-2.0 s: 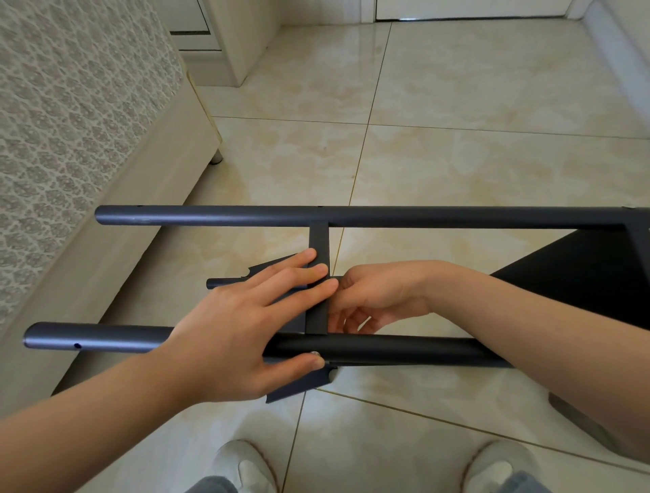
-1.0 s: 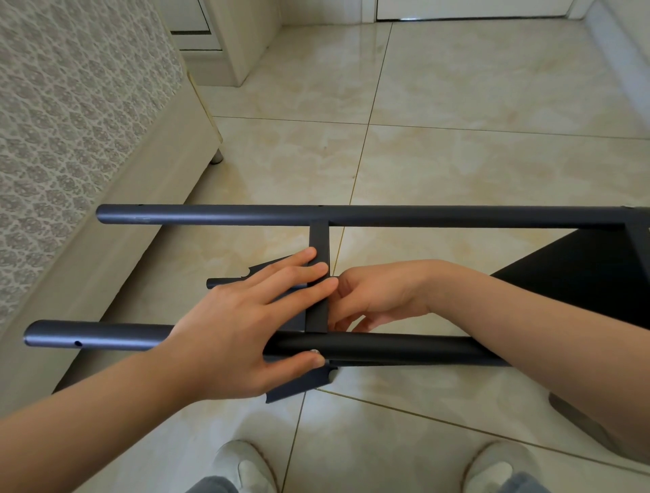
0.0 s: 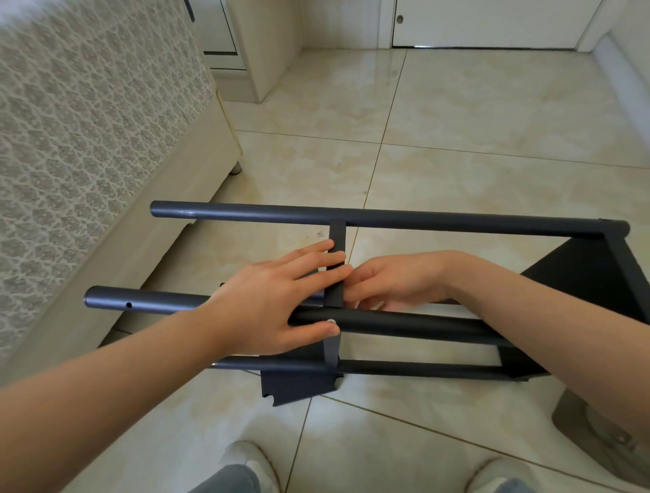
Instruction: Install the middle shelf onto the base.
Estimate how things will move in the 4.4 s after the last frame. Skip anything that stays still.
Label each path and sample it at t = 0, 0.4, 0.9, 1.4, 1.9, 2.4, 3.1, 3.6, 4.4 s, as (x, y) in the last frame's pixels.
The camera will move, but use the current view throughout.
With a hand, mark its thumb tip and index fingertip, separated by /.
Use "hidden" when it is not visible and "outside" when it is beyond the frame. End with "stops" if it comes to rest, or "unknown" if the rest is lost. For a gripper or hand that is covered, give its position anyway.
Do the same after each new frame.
black four-pole shelf rack: (350, 295) (347, 304) (344, 313) (338, 315) (316, 291) (360, 224) (556, 234) (608, 297) (562, 277)
left hand: (338, 320)/(350, 263) (327, 313)/(341, 272) (293, 344)/(293, 338) (269, 298)/(272, 290) (254, 218)/(242, 208) (306, 83)/(283, 73) (627, 79)/outside (541, 183)/(573, 99) (438, 243)/(474, 177)
right hand: (340, 300)/(332, 316) (373, 304)/(362, 310) (398, 323)/(381, 302) (404, 309)/(382, 298) (392, 276)/(376, 254) (425, 246)/(416, 215) outside outside outside

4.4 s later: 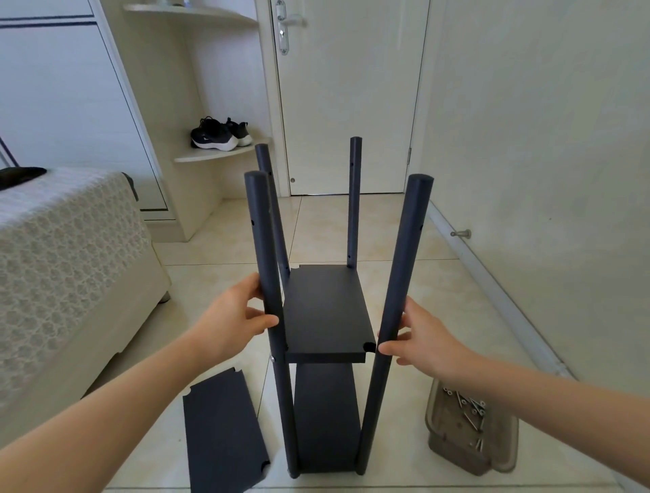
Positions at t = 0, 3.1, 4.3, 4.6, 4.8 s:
black four-pole shelf rack: (325, 320) (325, 331) stops
left hand: (274, 315)/(280, 287) (276, 267)/(275, 265) (358, 404)/(350, 410) (363, 374)/(353, 374) (361, 374)/(358, 369)
right hand: (378, 344)/(380, 303) (353, 302)/(352, 298) (396, 354)/(384, 327) (390, 339)/(378, 317) (389, 337)/(377, 315)

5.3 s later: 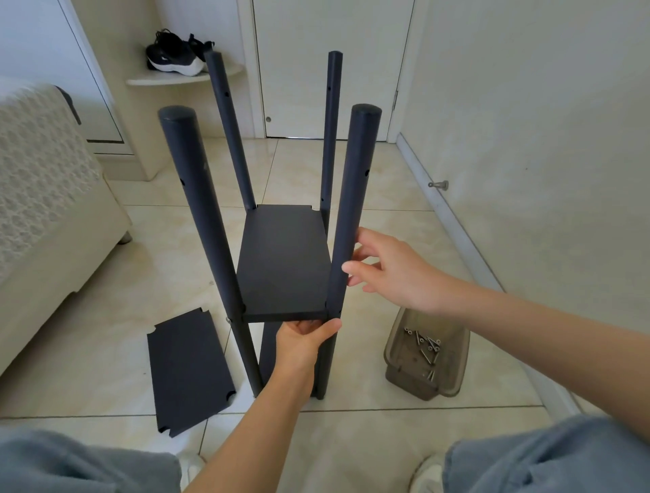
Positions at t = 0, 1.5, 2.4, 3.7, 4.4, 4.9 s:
black four-pole shelf rack: (284, 264) (290, 248) (293, 249) (284, 245) stops
left hand: (339, 322)/(324, 307) (323, 292)/(318, 286) (328, 293)/(319, 284) stops
right hand: (342, 261)/(335, 241) (419, 345)/(421, 347) (415, 341)/(413, 344) (347, 306)/(352, 301) stops

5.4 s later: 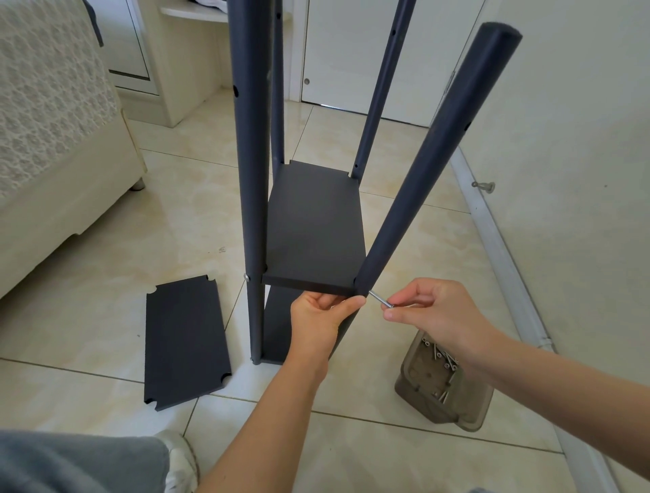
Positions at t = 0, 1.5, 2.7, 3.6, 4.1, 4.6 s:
long silver bolt: (380, 300) (372, 303) (365, 298) (356, 296) stops
left hand: (362, 298)/(354, 284) (345, 294)/(346, 288) (344, 295)/(345, 288) (339, 293)/(340, 282) stops
right hand: (380, 315)/(387, 307) (370, 317)/(374, 306) (361, 305)/(363, 280) (354, 296)/(352, 273) (350, 294)/(348, 269) (347, 290)/(349, 268)

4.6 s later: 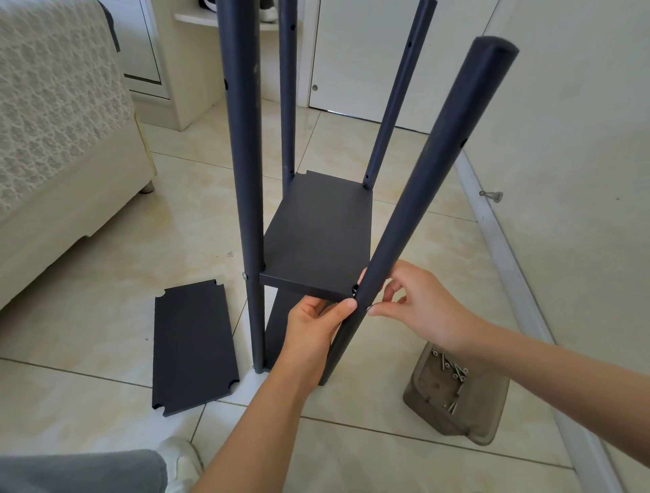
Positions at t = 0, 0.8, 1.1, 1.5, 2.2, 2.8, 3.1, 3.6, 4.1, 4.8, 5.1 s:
black four-pole shelf rack: (319, 239) (318, 236) (319, 235) (320, 231) (315, 229) (312, 230) (310, 231) (313, 234) (328, 239) (340, 241) (339, 239)
left hand: (353, 301)/(352, 290) (332, 278)/(324, 277) (334, 289)/(313, 318) (367, 310)/(360, 268) (368, 301)/(363, 275) (367, 301)/(356, 266) (363, 301)/(348, 269) (359, 300)/(345, 265) (357, 298)/(349, 260) (361, 297)/(357, 262) (363, 296)/(357, 261)
right hand: (363, 301)/(365, 278) (362, 309)/(349, 269) (358, 311)/(360, 256) (359, 310)/(368, 254) (356, 258)/(349, 257) (355, 257)/(344, 257) (360, 259)/(347, 263) (428, 325)/(419, 330) (453, 380)/(447, 380) (450, 392)/(441, 387) (450, 394)/(443, 392)

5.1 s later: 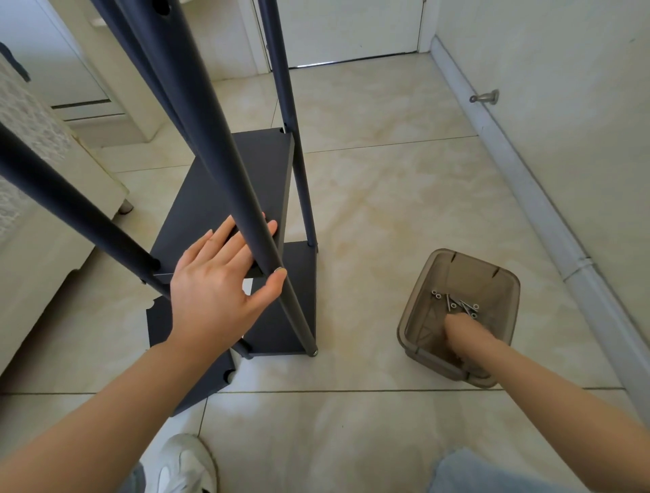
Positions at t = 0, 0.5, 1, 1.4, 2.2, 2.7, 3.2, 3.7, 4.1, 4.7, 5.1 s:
black four-pole shelf rack: (230, 205) (224, 203) (206, 204) (212, 201) (182, 179) (141, 220) (159, 261) (177, 287) (185, 294) (190, 294) (184, 293)
left hand: (276, 262)/(267, 223) (277, 258)/(270, 223) (270, 259)/(272, 220) (276, 253)/(277, 234) (212, 188)/(209, 177) (153, 229)/(158, 202) (159, 283)/(153, 256) (186, 329)/(178, 301) (192, 342)/(188, 316) (193, 347)/(197, 339) (192, 348)/(161, 360)
right hand: (457, 336)/(451, 334) (419, 307)/(414, 303) (317, 275)/(317, 272) (284, 262)/(277, 272) (253, 195)/(260, 200) (205, 218)/(214, 218) (194, 256)/(201, 254) (214, 293)/(219, 290) (222, 304)/(230, 302) (224, 310)/(235, 308) (223, 311)/(233, 307)

